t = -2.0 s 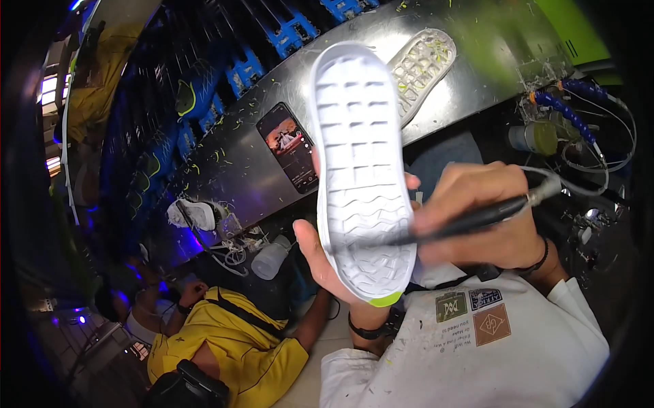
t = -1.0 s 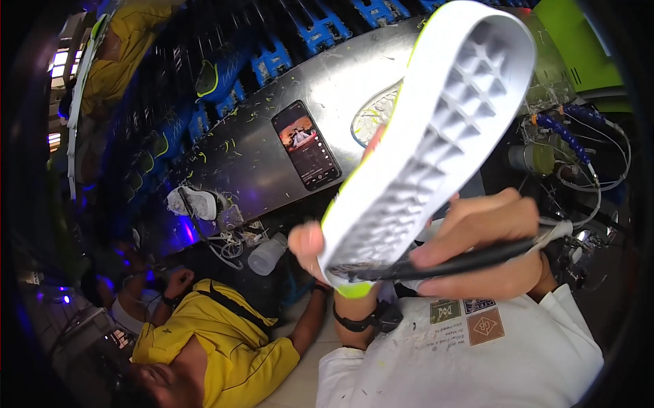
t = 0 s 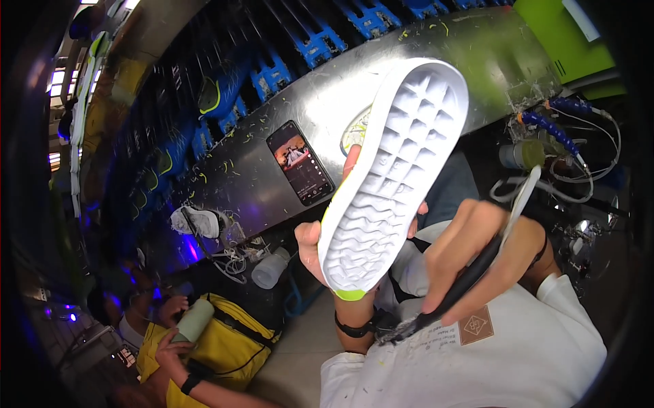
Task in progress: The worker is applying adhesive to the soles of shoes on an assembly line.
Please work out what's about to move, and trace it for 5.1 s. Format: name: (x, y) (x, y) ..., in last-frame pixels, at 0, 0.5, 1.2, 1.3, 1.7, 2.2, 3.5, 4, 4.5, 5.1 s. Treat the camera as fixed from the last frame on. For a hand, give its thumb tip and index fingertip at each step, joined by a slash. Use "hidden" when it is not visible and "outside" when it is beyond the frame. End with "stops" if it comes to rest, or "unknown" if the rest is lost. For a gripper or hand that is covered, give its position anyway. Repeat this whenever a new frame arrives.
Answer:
black glue brush with hose: (455, 293) (399, 97) (417, 161) (417, 159) hidden hidden (487, 249) (465, 199) (404, 249) (481, 235)
white sole with lime toe: (393, 178) (322, 175) hidden hidden hidden hidden hidden hidden hidden hidden
white sole with lime toe: hidden hidden (38, 96) (38, 96) hidden hidden (445, 139) (339, 202) (352, 216) (372, 179)
left hand: (311, 234)/(366, 143) (262, 224)/(298, 137) (123, 58)/(100, 66) (159, 24)/(103, 43) unknown
right hand: (442, 310)/(429, 296) (384, 154)/(381, 138) (426, 160)/(416, 152) (430, 158)/(419, 150) (401, 164)/(387, 156) (420, 164)/(410, 151) (462, 266)/(462, 251) (459, 221)/(460, 190) (394, 258)/(388, 237) (447, 282)/(441, 268)

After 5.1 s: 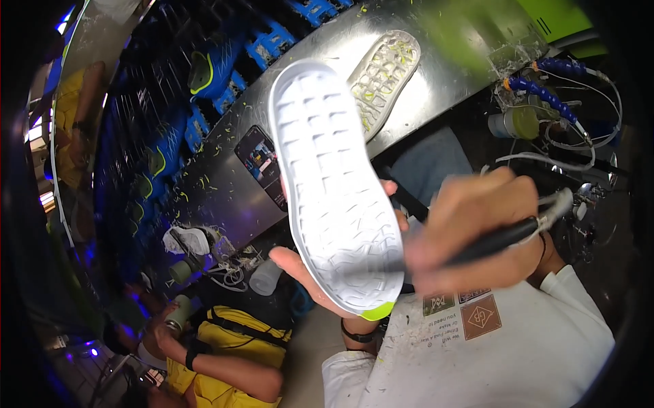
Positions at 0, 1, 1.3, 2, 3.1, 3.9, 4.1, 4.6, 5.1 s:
black glue brush with hose: (460, 253) (440, 297) (445, 311) (438, 243) (426, 154) (426, 285) (436, 304) (466, 241) (350, 290)
white sole with lime toe: (335, 189) (375, 187) (321, 189) (58, 64) hidden hidden hidden hidden hidden
white sole with lime toe: hidden hidden hidden hidden (366, 235) (325, 212) (343, 183) (299, 258) (323, 216)
left hand: (266, 248)/(312, 165) (248, 253)/(345, 143) (242, 252)/(303, 155) unknown
right hand: (421, 307)/(410, 299) (428, 333)/(416, 321) (426, 329)/(401, 299) (419, 291)/(417, 260) (436, 171)/(429, 139) (407, 289)/(404, 274) (425, 296)/(419, 287) (446, 267)/(439, 248) (348, 287)/(336, 278)

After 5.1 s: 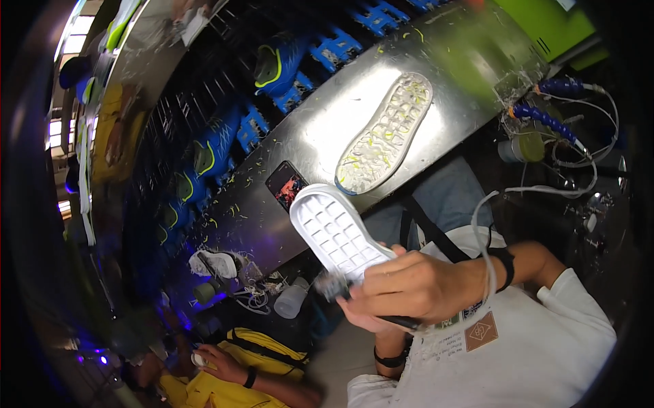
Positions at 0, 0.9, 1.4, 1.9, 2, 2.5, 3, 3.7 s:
black glue brush with hose: (373, 308) (484, 275) (435, 324) (412, 344) (430, 296) (372, 322) (439, 198) (443, 173)
white sole with lime toe: (345, 245) (399, 230) (422, 216) (411, 226) (388, 217) (363, 206) (128, 56) (135, 45)
white sole with lime toe: (35, 243) (35, 243) (35, 243) (35, 243) (35, 243) (35, 243) (35, 243) (84, 193)
left hand: (224, 343)/(211, 334) (331, 262)/(378, 201) (313, 261)/(382, 196) (299, 272)/(380, 213) (289, 264)/(350, 207) (282, 271)/(335, 199) (73, 148)/(72, 127) (91, 223)/(88, 235)
right hand: (371, 306)/(361, 298) (462, 314)/(448, 315) (443, 332)/(431, 327) (423, 352)/(401, 349) (417, 316)/(397, 296) (373, 327)/(357, 316) (444, 221)/(432, 195) (451, 185)/(446, 166)

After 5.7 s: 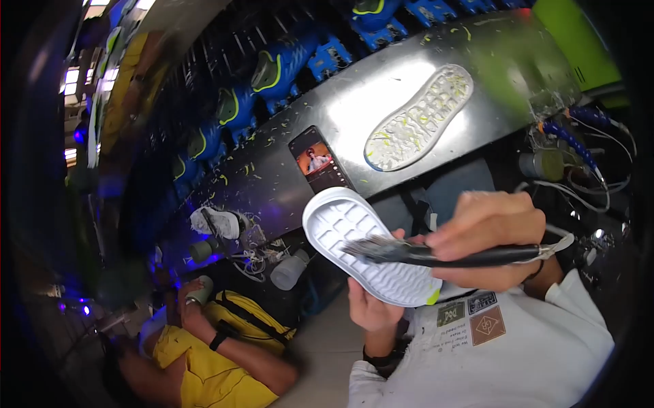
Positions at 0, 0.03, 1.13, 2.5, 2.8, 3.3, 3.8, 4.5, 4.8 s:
black glue brush with hose: (450, 255) (443, 250) (488, 268) (445, 342) (431, 325) (407, 211) (503, 160) (461, 170) (430, 220)
white sole with lime toe: (370, 250) (375, 251) (404, 212) (452, 203) (456, 214) (366, 208) outside outside hidden
white sole with lime toe: (65, 169) (65, 169) (65, 169) (65, 169) (65, 169) (65, 169) (65, 169) (167, 215) (345, 246)
left hand: (334, 282)/(355, 234) (339, 283)/(359, 235) (317, 211)/(388, 167) (327, 220)/(408, 170) (327, 226)/(408, 175) (294, 238)/(343, 165) (84, 78)/(84, 59) (226, 220)/(192, 210) (378, 272)/(374, 242)
right hand: (436, 262)/(442, 245) (427, 260)/(430, 243) (468, 290)/(467, 277) (442, 341)/(435, 332) (438, 336)/(428, 326) (400, 243)/(390, 223) (511, 174)/(509, 155) (473, 188)/(472, 163) (423, 236)/(420, 211)

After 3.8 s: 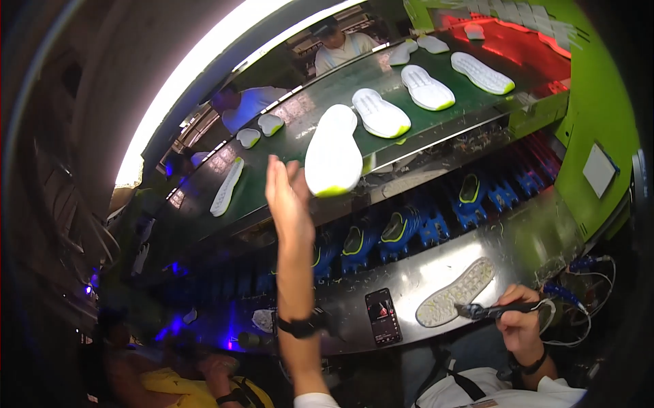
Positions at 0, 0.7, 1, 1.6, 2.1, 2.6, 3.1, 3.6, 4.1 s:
black glue brush with hose: (499, 309) (477, 319) (454, 343) (434, 384) (418, 396) (444, 342) (453, 381) (473, 388) (457, 391)
white sole with lime toe: (227, 186) (287, 303) (394, 367) (409, 344) (413, 341) (415, 364) (422, 341) (453, 338) (472, 331)
left hand: (278, 177)/(276, 158) (316, 324)/(290, 306) (407, 387)/(408, 371) (396, 368)/(428, 351) (387, 344)/(413, 342) (391, 373)/(410, 350) (397, 349)/(420, 322) (417, 330)/(446, 308) (410, 335)/(457, 307)
right hand: (502, 316)/(503, 306) (482, 328)/(483, 315) (448, 353)/(449, 338) (435, 384)/(434, 376) (426, 403)/(419, 398) (436, 355)/(437, 341) (441, 385)/(441, 374) (466, 392)/(462, 385) (455, 398)/(452, 387)

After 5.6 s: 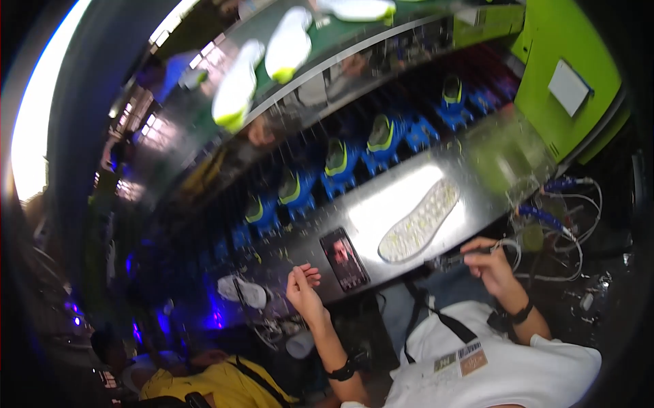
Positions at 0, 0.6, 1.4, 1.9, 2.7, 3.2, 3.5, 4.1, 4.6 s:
black glue brush with hose: (465, 256) (445, 230) (443, 223) (496, 175) (445, 242) (426, 245) (449, 262) (438, 235) (437, 248)
glue-crusted sole with blue toe: (419, 221) (419, 221) (414, 223) (418, 221) (407, 241) (406, 230) (412, 235) (401, 234) (395, 233)
left hand: (294, 269)/(306, 266) (359, 302)/(368, 312) (419, 257)/(380, 241) (422, 252)/(389, 235) (406, 263)/(376, 231) (366, 222)/(379, 202) (364, 222)/(383, 202) (366, 243)/(366, 220) (367, 244)/(362, 222)
right hand: (466, 259)/(464, 250) (455, 225)/(449, 222) (444, 222)/(443, 217) (500, 169)/(500, 164) (456, 245)/(449, 238) (435, 266)/(424, 248) (463, 280)/(452, 263) (451, 231)/(447, 225) (442, 247)/(443, 243)

